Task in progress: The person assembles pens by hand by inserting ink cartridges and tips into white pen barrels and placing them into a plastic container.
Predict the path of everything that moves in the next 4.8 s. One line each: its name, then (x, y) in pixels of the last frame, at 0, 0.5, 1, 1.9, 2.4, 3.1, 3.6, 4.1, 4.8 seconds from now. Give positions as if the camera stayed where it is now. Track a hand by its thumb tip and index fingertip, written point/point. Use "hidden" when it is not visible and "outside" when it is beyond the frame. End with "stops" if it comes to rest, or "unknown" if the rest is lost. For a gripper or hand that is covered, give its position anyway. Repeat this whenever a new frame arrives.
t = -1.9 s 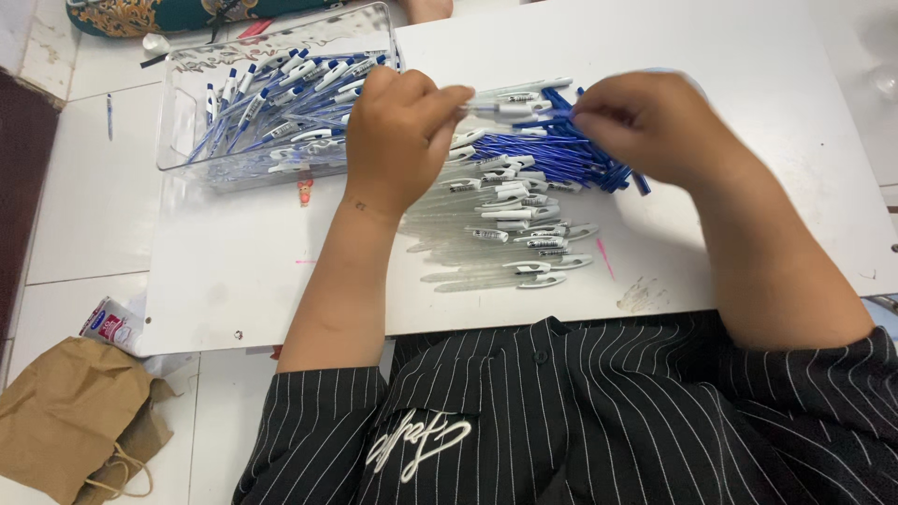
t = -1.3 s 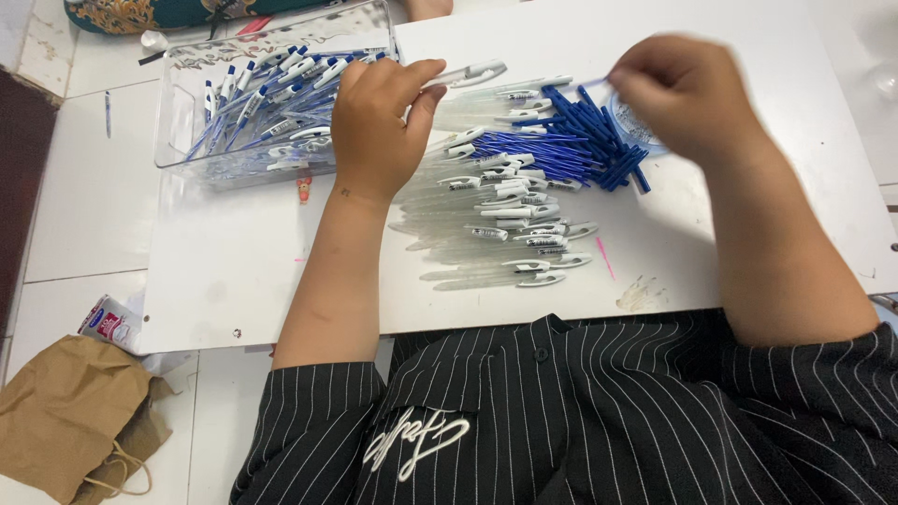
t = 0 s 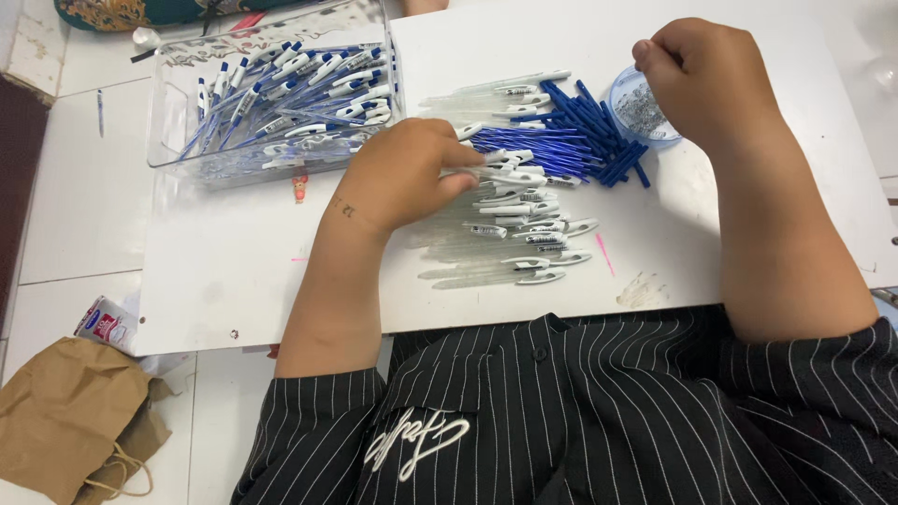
clear pen barrel with white clip: hidden hidden hidden (469, 124) (482, 119) (444, 95) (467, 97) (463, 95) (434, 144)
thin blue ink refill: hidden hidden hidden hidden hidden hidden hidden (539, 122) (532, 104)
dark blue pen plunger: hidden hidden hidden (529, 130) (552, 118) (623, 40) (578, 95) hidden hidden
left hand: (471, 179)/(484, 162) (436, 96)/(421, 73) (365, 73)/(327, 127) (497, 123)/(488, 84) (461, 118)/(501, 101) (435, 104)/(456, 90) (452, 98)/(497, 87) (448, 87)/(489, 78) (490, 119)/(483, 80)
right hand: (647, 46)/(652, 79) (644, 62)/(660, 75) (637, 71)/(663, 108) (540, 138)/(536, 134) (561, 121)/(560, 120) (673, 34)/(655, 73) (579, 98)/(585, 125) (554, 137)/(585, 157) (576, 114)/(568, 103)

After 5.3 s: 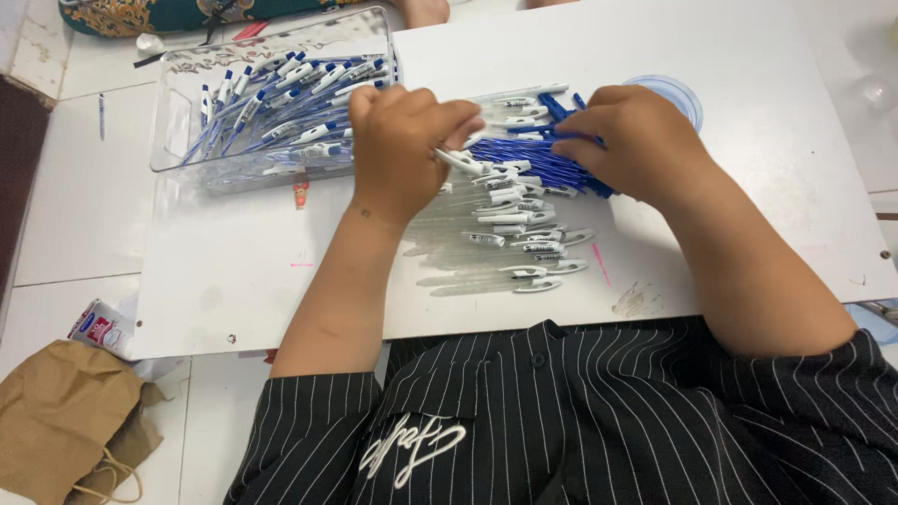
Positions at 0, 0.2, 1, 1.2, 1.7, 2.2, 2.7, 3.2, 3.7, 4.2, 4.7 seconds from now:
clear pen barrel with white clip: (441, 154) (458, 166) (474, 176) hidden hidden hidden hidden hidden hidden hidden hidden
clear pen barrel with white clip: hidden hidden hidden hidden hidden hidden (442, 141) (499, 132) (498, 136) (496, 133) (492, 129)
left hand: (484, 119)/(475, 115) (504, 139)/(496, 138) (485, 188)/(465, 191) (486, 164)/(472, 152) (370, 88)/(322, 135) (345, 97)/outside (530, 236)/(551, 93) (517, 161)/(517, 85) (497, 152)/(505, 127) (494, 147)/(496, 134) (494, 146)/(500, 124)
right hand: (560, 144)/(557, 130) (539, 158)/(535, 121) (665, 105)/(657, 111) (654, 97)/(657, 99) (639, 98)/(660, 121) (609, 79)/(626, 21) (528, 165)/(522, 166) (572, 125)/(562, 121) (563, 124)/(566, 124) (607, 91)/(613, 140) (582, 110)/(578, 113)

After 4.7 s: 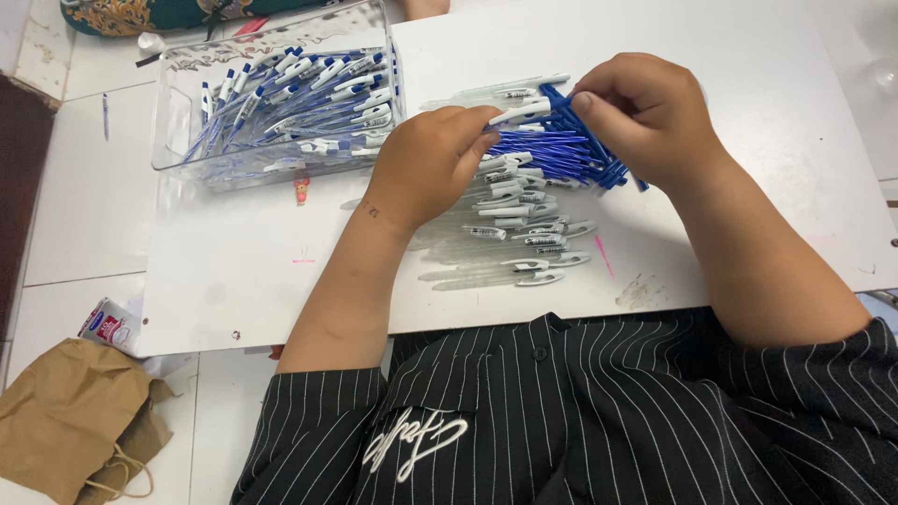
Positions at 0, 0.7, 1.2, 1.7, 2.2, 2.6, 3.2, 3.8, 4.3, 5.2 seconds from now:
clear pen barrel with white clip: (491, 121) (489, 120) (490, 125) (486, 122) (483, 128) (500, 130) (521, 144) (526, 142) (514, 133) (465, 84)
dark blue pen plunger: (564, 102) (572, 95) (558, 106) (562, 99) (589, 113) hidden hidden hidden hidden hidden
left hand: (493, 138)/(499, 115) (488, 138)/(494, 115) (490, 143)/(497, 120) (483, 140)/(489, 129) (489, 148)/(488, 128) (498, 142)/(506, 111) (489, 121)/(510, 131) (502, 118)/(520, 130) (502, 120)/(510, 114) (448, 88)/(446, 89)
right hand: (582, 100)/(578, 103) (599, 68)/(597, 96) (567, 112)/(561, 99) (584, 100)/(579, 90) (605, 114)/(610, 119) (578, 90)/(561, 118) (541, 106)/(536, 150) (538, 112)/(523, 159) (545, 110)/(532, 159) (589, 81)/(591, 104)

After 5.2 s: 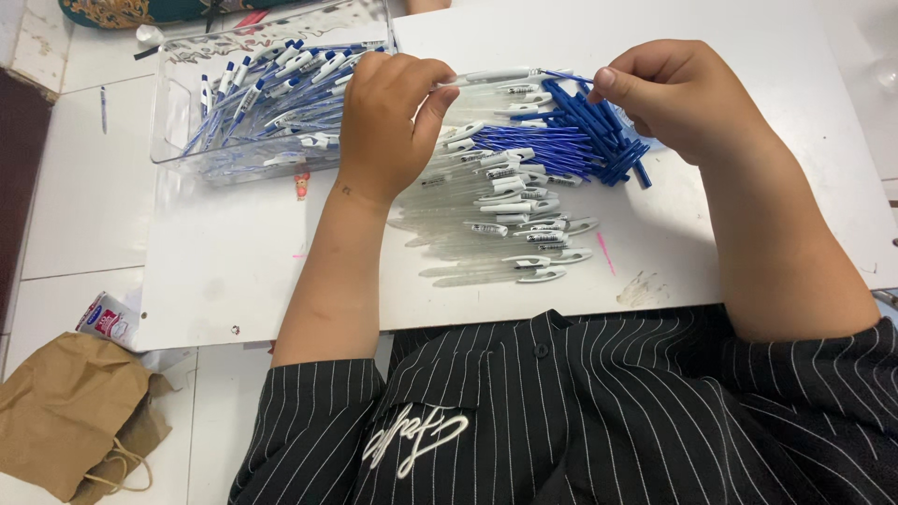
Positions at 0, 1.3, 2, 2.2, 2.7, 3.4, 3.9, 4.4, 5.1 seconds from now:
round blue dish of springs: (660, 101) (660, 101) (661, 100) (662, 101) (710, 89) (694, 95) (705, 94) stops
clear pen barrel with white clip: (470, 79) (479, 97) (492, 160) (493, 164) (490, 162) hidden hidden hidden hidden
clear pen barrel with white clip: hidden hidden hidden hidden hidden hidden hidden (386, 118) (508, 114)
dark blue pen plunger: hidden hidden hidden hidden hidden hidden hidden (452, 116) (581, 97)
left hand: (453, 83)/(450, 84) (471, 102)/(470, 101) (497, 166)/(499, 159) (492, 177)/(501, 159) (496, 173)/(505, 152) (343, 73)/(313, 131) (318, 40)/(303, 96) (270, 46)/(303, 53) (502, 129)/(507, 110)
right hand: (596, 76)/(597, 100) (625, 64)/(627, 70) (675, 70)/(687, 73) (707, 85)/(700, 72) (774, 82)/(744, 74) (725, 58)/(741, 71) (749, 11)/(758, 20) (557, 106)/(558, 78) (585, 104)/(578, 92)

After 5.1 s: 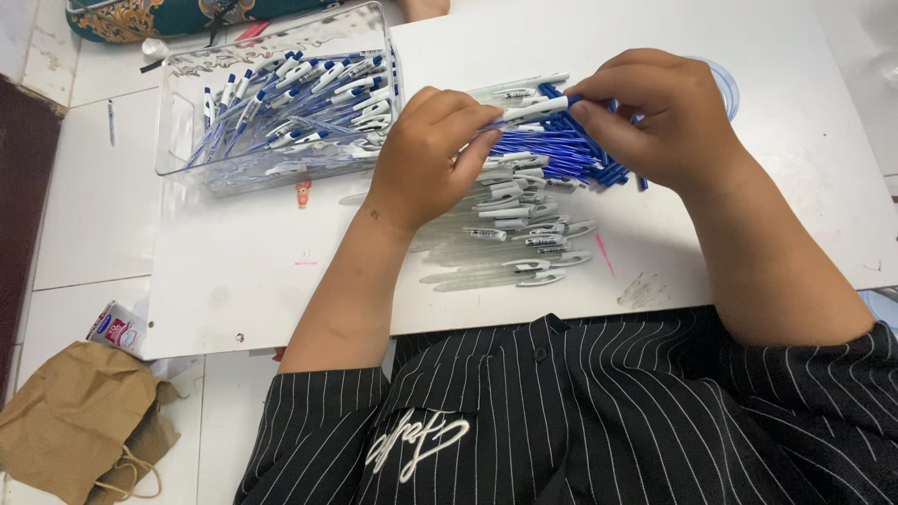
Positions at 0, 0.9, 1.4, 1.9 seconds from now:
right hand: (579, 106)/(572, 95) (608, 71)/(612, 121) (586, 95)/(586, 96) (579, 101)/(576, 103)

